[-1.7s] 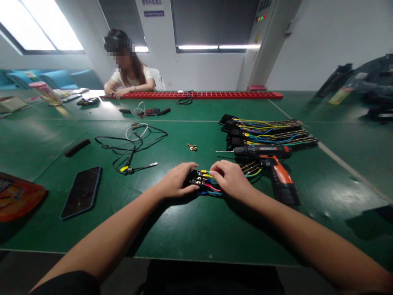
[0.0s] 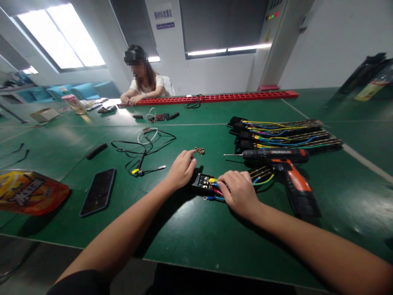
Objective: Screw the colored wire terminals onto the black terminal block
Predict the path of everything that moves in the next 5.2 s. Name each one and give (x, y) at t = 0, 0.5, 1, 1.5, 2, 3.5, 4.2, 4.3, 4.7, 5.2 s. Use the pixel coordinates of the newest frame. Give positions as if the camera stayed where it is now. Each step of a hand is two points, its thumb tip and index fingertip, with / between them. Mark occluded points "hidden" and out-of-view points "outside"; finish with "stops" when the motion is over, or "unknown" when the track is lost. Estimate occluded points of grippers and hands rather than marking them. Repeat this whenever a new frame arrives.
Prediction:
small brass screw: hidden hidden (195, 149) (192, 156) (188, 164) (193, 165) (197, 169) (196, 169) (198, 170) (200, 171)
left hand: (195, 159)/(197, 152) (191, 153)/(196, 145) (190, 153)/(194, 150) (188, 160)/(188, 162) (190, 164)/(188, 167) (193, 166)/(193, 164) (197, 171)/(195, 169) (197, 171)/(195, 168) (197, 172)/(198, 169) (198, 175)/(199, 170)

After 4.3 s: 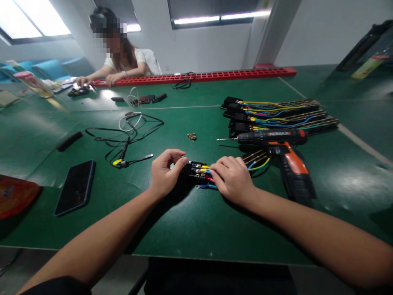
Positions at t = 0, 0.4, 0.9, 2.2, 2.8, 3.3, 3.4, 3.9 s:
small brass screw: (185, 157) (188, 157) (190, 159) (197, 165) stops
left hand: (186, 158)/(184, 156) (186, 160)/(188, 156) (188, 163)/(188, 157) (194, 166)/(195, 165) (195, 167)/(197, 166) stops

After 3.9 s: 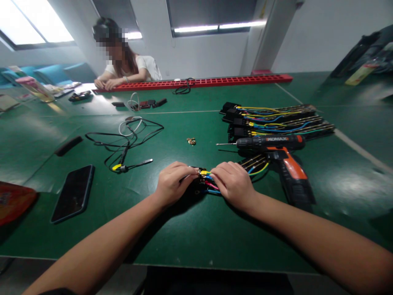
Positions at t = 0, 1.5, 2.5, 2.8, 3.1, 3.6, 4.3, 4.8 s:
left hand: (195, 174)/(199, 173) (197, 175)/(198, 171) (189, 182)/(193, 175) stops

